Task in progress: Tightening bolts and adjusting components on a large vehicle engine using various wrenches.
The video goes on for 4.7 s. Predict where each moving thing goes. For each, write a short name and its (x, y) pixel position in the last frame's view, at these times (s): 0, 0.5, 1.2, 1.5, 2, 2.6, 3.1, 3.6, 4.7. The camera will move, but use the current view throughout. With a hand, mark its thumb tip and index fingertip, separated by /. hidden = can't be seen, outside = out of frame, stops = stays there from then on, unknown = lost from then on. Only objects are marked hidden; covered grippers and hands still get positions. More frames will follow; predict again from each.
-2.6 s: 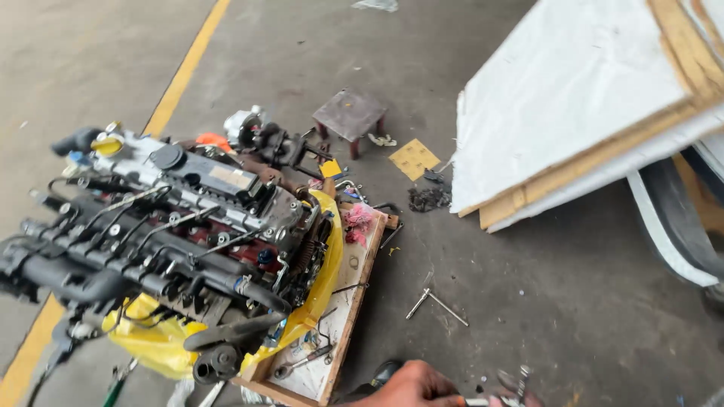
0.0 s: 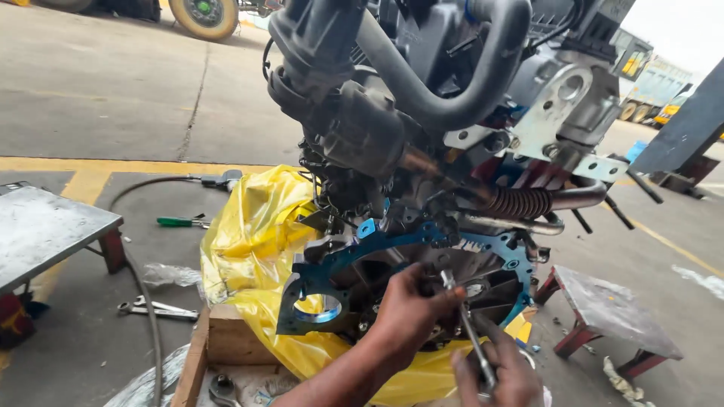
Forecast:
chrome L-handle socket wrench: (473, 337) (434, 292) (446, 293) (453, 301) (434, 284) (455, 301) (463, 306) (482, 285) (485, 269)
left hand: (463, 294)/(454, 288) (420, 266)/(428, 257) (423, 261)/(428, 257) (425, 267)/(433, 262) (424, 265)/(434, 256) (427, 263)/(435, 261) (438, 272)/(445, 274) (433, 285)/(458, 269) (445, 268)/(459, 260)

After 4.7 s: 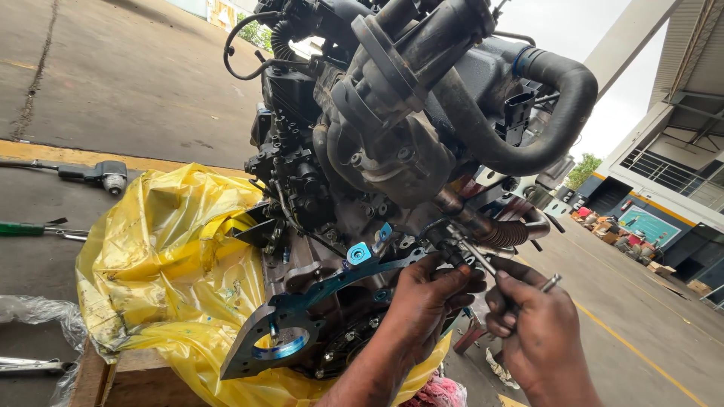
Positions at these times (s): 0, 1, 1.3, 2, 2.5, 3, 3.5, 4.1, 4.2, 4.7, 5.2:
chrome L-handle socket wrench: (489, 269) (477, 262) (477, 257) (478, 268) (481, 261) (481, 263) (482, 266) (480, 264) (488, 264) (493, 273) (501, 262)
left hand: (466, 269)/(469, 261) (470, 275)/(468, 258) (466, 270)/(464, 252) (468, 270)/(470, 254) (467, 270)/(468, 252) (462, 268)/(467, 252) (466, 268)/(469, 251) (452, 267)/(459, 253) (457, 281)/(450, 260) (501, 320)/(502, 296) (514, 306)/(523, 294)
right hand: (504, 277)/(497, 277) (498, 293)/(482, 262) (479, 273)/(480, 267) (489, 284)/(485, 274) (494, 283)/(487, 258) (476, 267)/(483, 271) (483, 272)/(488, 277) (482, 278)/(494, 277) (483, 273)/(498, 276) (492, 311)/(500, 268) (501, 294)/(520, 274)

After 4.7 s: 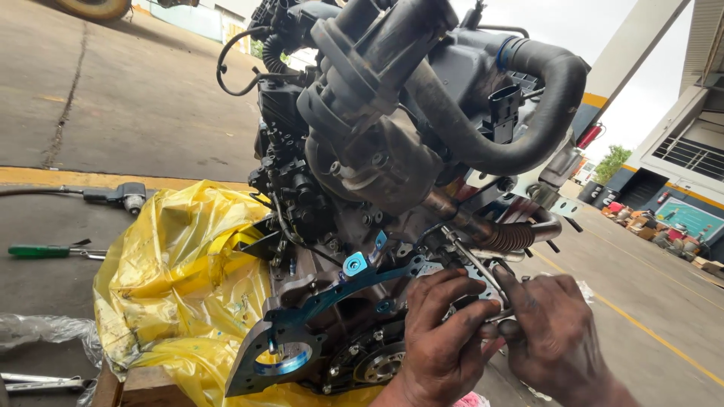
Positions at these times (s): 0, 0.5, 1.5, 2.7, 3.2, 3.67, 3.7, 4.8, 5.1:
chrome L-handle socket wrench: (489, 278) (496, 267) (515, 276) (474, 296) (485, 298) (461, 293) (460, 292) (447, 266) (459, 275)
left hand: (500, 329)/(497, 304) (512, 313)/(519, 300) (453, 280)/(457, 280) (460, 279)/(472, 274) (462, 351)/(447, 301) (459, 356)/(459, 303) (459, 354)/(459, 304) (451, 319)/(465, 287) (454, 336)/(478, 290)
right hand: (492, 319)/(495, 273) (498, 301)/(518, 277) (542, 318)/(537, 283) (499, 342)/(482, 303) (496, 350)/(469, 305) (473, 355)/(466, 300) (474, 351)/(467, 301) (446, 330)/(474, 290) (461, 331)/(488, 298)

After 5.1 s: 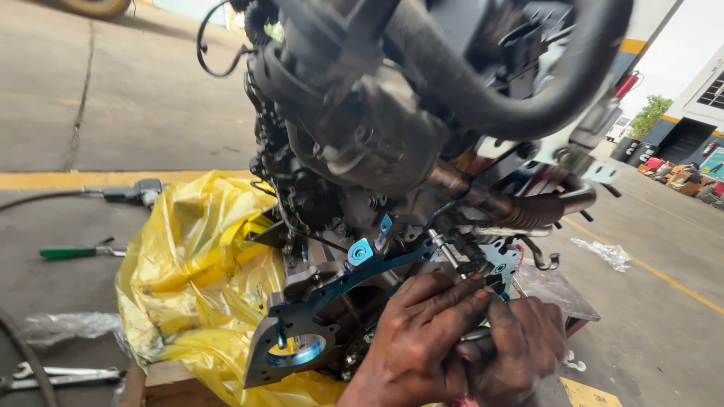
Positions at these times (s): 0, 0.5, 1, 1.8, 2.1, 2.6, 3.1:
chrome L-handle socket wrench: (462, 275) (493, 331) (518, 281) (537, 283) (531, 265) (530, 263) (547, 267)
left hand: (458, 347)/(484, 294) (479, 333)/(470, 289) (561, 333)/(539, 296) (535, 339)/(537, 295) (541, 331)/(539, 297) (559, 325)/(549, 323) (577, 333)/(575, 327)
right hand: (465, 343)/(499, 299) (508, 373)/(499, 337) (529, 332)/(546, 318) (551, 342)/(538, 301) (540, 322)/(540, 270) (548, 328)/(563, 274) (571, 325)/(587, 288)

